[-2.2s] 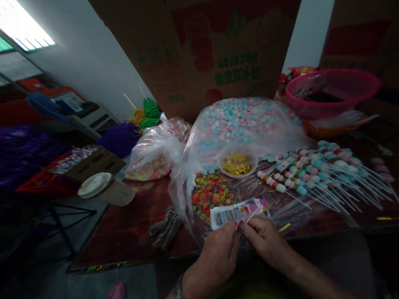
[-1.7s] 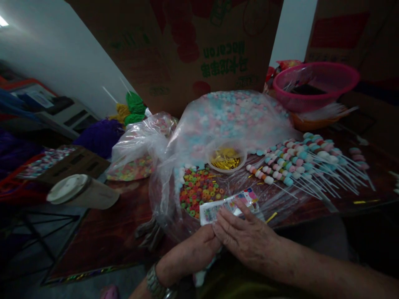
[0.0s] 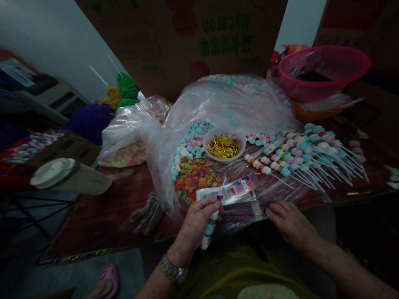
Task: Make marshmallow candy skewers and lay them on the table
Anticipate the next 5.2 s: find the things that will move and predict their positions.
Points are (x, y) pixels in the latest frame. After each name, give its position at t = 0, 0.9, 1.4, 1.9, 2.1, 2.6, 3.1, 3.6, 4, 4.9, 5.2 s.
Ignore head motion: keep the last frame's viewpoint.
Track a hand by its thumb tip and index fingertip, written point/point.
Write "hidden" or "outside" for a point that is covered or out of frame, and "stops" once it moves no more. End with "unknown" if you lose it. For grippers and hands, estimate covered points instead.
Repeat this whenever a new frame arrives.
wrapped blue and white marshmallow skewer: (210, 227) (218, 232) (213, 224) (216, 221) (208, 225) (214, 223) (206, 214) (213, 223) (207, 226) (212, 232) (214, 230)
gold twist tie: (263, 214) (264, 222) (264, 229) stops
gold twist tie: (254, 174) (254, 174) (249, 165) (240, 175) (236, 180) (222, 195) (235, 177) (222, 200) (207, 204) (214, 202) (216, 199)
left hand: (222, 204)/(222, 207) (234, 212)/(232, 216) (224, 198)/(223, 202) (226, 197)/(225, 201) (217, 198)/(217, 201) (217, 201)/(218, 198) (216, 193)/(216, 194) (218, 200)/(218, 199) (215, 198)/(216, 199) (221, 205)/(228, 206) (220, 201)/(225, 205)
right hand: (276, 219)/(267, 218) (283, 215)/(281, 218) (257, 174)/(255, 178) (252, 166)/(248, 166) (248, 161)/(245, 164) (221, 200)/(217, 180) (239, 176)/(232, 161) (224, 203)/(220, 194) (220, 205)/(212, 203) (224, 200)/(221, 176) (224, 203)/(217, 181)

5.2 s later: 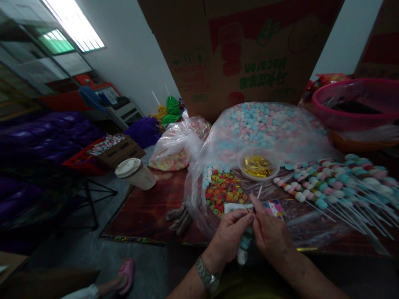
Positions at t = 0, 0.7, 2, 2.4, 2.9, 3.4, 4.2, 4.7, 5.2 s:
wrapped blue and white marshmallow skewer: (246, 242) (247, 244) (239, 247) (244, 250) (247, 252) (245, 250) (243, 247) (232, 204) (241, 204)
gold twist tie: (251, 211) (252, 214) hidden (249, 219) (252, 222) (248, 217) (248, 215) (241, 230) (240, 225)
left hand: (254, 215)/(257, 220) (256, 215)/(256, 218) (244, 221)/(246, 233) (253, 223)/(254, 228) (255, 222)/(253, 222) (250, 215)/(247, 221) (251, 217)/(246, 218) unknown
right hand: (256, 218)/(250, 196) (257, 220)/(252, 222) (238, 230)/(239, 230) (247, 223)/(244, 221) (250, 230)/(244, 228) (250, 220)/(253, 230) (254, 221)/(249, 226) (246, 230)/(253, 239) (241, 224)/(246, 229)

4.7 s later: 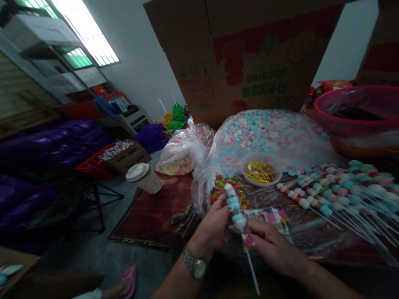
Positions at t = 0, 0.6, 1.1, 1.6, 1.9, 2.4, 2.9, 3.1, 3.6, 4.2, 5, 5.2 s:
wrapped blue and white marshmallow skewer: (235, 208) (243, 209) (316, 222) hidden hidden hidden hidden hidden hidden hidden hidden hidden
pink, white and orange marshmallow skewer: (294, 195) (294, 195) (294, 195) (294, 195) (294, 195) (294, 195) (294, 195) (294, 195) (310, 212) (299, 233) (274, 240) (272, 239)
clear printed candy wrapper: hidden hidden hidden (266, 218) (258, 214) (281, 235) (269, 229) (268, 223) (266, 215) (275, 230) (271, 239) (269, 239)
right hand: (249, 234)/(256, 243) (243, 228)/(249, 232) (311, 232)/(305, 227) (348, 244)/(345, 237) (270, 208)/(271, 215) (292, 242)/(292, 253) (276, 227)/(273, 231) (280, 215)/(283, 230) (337, 227)/(325, 220) (350, 245)/(331, 237) (309, 237)/(301, 242) (312, 231)/(306, 238)

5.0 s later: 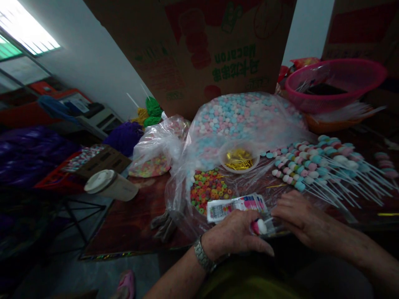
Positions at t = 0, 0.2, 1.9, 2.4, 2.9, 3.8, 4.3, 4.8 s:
pink, white and orange marshmallow skewer: (251, 228) (249, 227) (241, 224) (249, 245) (241, 238) (222, 235) (215, 250) (206, 231)
clear printed candy wrapper: (248, 228) (246, 227) (238, 223) (245, 244) (244, 236) (226, 231) (219, 243) (210, 229)
left hand: (274, 258)/(266, 225) (261, 264)/(259, 225) (257, 245)/(245, 215) outside/(241, 267) (257, 272)/(254, 248) (235, 223)/(241, 230) (237, 226)/(234, 242) (231, 244)/(232, 245)
right hand: (282, 218)/(276, 224) (284, 212)/(279, 220) (274, 222)/(271, 231) (292, 226)/(282, 232) (275, 233)/(267, 239) (247, 213)/(243, 197) (245, 204)/(243, 208) (235, 242)/(239, 249)

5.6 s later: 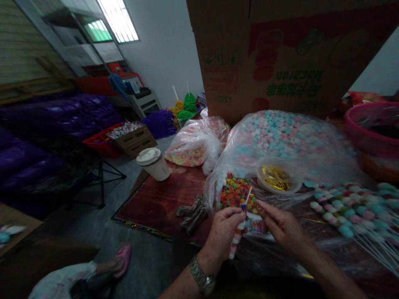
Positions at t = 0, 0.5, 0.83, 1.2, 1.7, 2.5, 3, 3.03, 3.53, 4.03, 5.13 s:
pink, white and orange marshmallow skewer: (237, 238) (252, 246) (249, 241) (255, 252) (258, 281) (261, 223) (255, 193) (259, 193) (367, 249) hidden hidden
clear printed candy wrapper: (238, 235) (253, 243) (249, 238) (256, 250) (259, 279) (261, 222) (255, 194) (259, 194) (367, 252) hidden hidden
clear printed candy wrapper: hidden hidden hidden hidden hidden hidden hidden hidden hidden (276, 226) (306, 253)
gold twist tie: hidden hidden (287, 220) (255, 224) (269, 254) (271, 217) hidden hidden hidden hidden hidden
left hand: (246, 214)/(244, 216) (265, 224)/(261, 225) (261, 217)/(256, 217) (265, 229)/(264, 239) (272, 261)/(271, 246) (271, 221)/(258, 201) (254, 224)/(253, 221) (257, 223)/(256, 221) (296, 251)/(295, 240) (269, 217)/(266, 218) (305, 261)/(300, 260)
right hand: (262, 214)/(253, 201) (259, 230)/(261, 242) (281, 222)/(279, 233) (258, 226)/(263, 239) (270, 264)/(265, 275) (278, 226)/(271, 232) (265, 222)/(270, 233) (263, 221)/(268, 235) (358, 263)/(349, 252) unknown

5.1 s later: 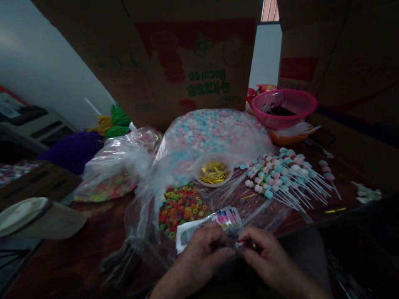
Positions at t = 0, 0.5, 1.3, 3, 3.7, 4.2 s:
blue, white and green marshmallow skewer: (259, 189) (259, 189) (257, 210) (216, 244) (208, 254) (189, 282)
clear printed candy wrapper: (232, 244) (220, 222) (213, 228) (214, 242) (213, 250) (199, 263)
left hand: (231, 253)/(228, 254) (213, 230)/(215, 237) (199, 231)/(203, 231) (232, 258)/(224, 244) (240, 261)/(231, 255) (204, 256)/(210, 263)
right hand: (241, 246)/(241, 250) (270, 187)/(267, 192) (289, 223)/(278, 216) (260, 236)/(253, 244) (244, 238)/(243, 246) (226, 233)/(231, 241)

